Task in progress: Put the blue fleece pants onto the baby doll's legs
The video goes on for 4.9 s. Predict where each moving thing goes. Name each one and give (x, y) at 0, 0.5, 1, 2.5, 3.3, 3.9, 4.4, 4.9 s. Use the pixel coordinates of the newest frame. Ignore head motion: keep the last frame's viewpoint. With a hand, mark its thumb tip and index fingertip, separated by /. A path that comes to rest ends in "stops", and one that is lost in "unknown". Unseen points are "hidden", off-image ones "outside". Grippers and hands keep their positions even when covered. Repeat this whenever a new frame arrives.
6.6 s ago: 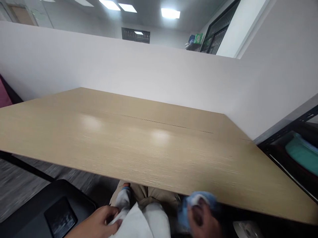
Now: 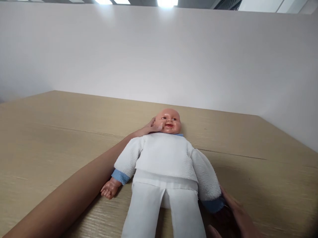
baby doll in white outfit: (165, 175) (165, 175) (165, 176) (164, 189) stops
left hand: (163, 126)/(164, 117) (163, 126)/(164, 116) (164, 125)/(166, 118) outside unknown

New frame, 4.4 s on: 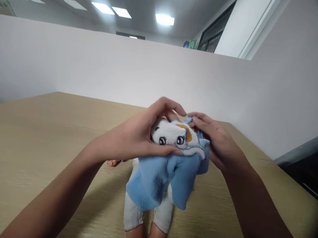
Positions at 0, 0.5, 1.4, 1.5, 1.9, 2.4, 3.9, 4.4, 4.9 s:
blue fleece pants with elephant patch: (168, 164) (171, 162) (164, 166) (159, 175) (158, 188) (184, 175) (163, 181) (166, 178) (167, 186)
left hand: (181, 158)/(185, 118) (170, 146)/(170, 134) (163, 101)/(152, 99) (161, 97)/(151, 99) (172, 104)/(160, 110) unknown
right hand: (191, 117)/(188, 115) (193, 128)/(186, 137) (193, 169)/(181, 135) (182, 180)/(171, 143) (176, 206)/(167, 178) (197, 142)/(193, 137) unknown

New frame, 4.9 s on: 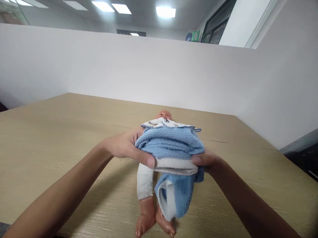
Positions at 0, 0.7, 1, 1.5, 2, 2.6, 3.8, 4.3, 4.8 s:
blue fleece pants with elephant patch: (170, 159) (157, 204) (156, 198) (155, 181) (151, 192) (149, 180) (163, 181) (165, 179) (165, 178)
left hand: (155, 169)/(166, 153) (150, 196)/(149, 189) (147, 184)/(149, 188) (144, 176)/(144, 174) (143, 187)/(144, 182) (136, 176)/(136, 164) (162, 172)/(159, 161) (159, 182)/(162, 174) (156, 187)/(163, 184)
right hand: (192, 163)/(166, 150) (162, 205)/(163, 198) (159, 193)/(161, 192) (159, 175)/(165, 176) (153, 190)/(152, 182) (153, 178)/(148, 167) (178, 170)/(168, 156) (184, 157)/(178, 154) (179, 156)/(173, 157)

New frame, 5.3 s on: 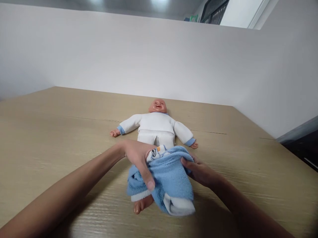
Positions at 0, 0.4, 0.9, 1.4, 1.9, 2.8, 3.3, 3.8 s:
blue fleece pants with elephant patch: (163, 177) (163, 174) (162, 170) (163, 177) (160, 190) (160, 182) (157, 170) (155, 170)
left hand: (149, 197)/(166, 185) (158, 174)/(160, 174) (156, 178)/(166, 177) (165, 170)/(167, 168) (156, 188)/(164, 165) (162, 184)/(170, 159) (165, 177)/(158, 166) (140, 162)/(139, 152)
right hand: (179, 159)/(168, 157) (194, 196)/(165, 175) (191, 196)/(169, 177) (167, 183)/(168, 170) (176, 201)/(178, 195) (179, 186)/(176, 177) (177, 171)/(174, 167) (177, 161)/(179, 164)

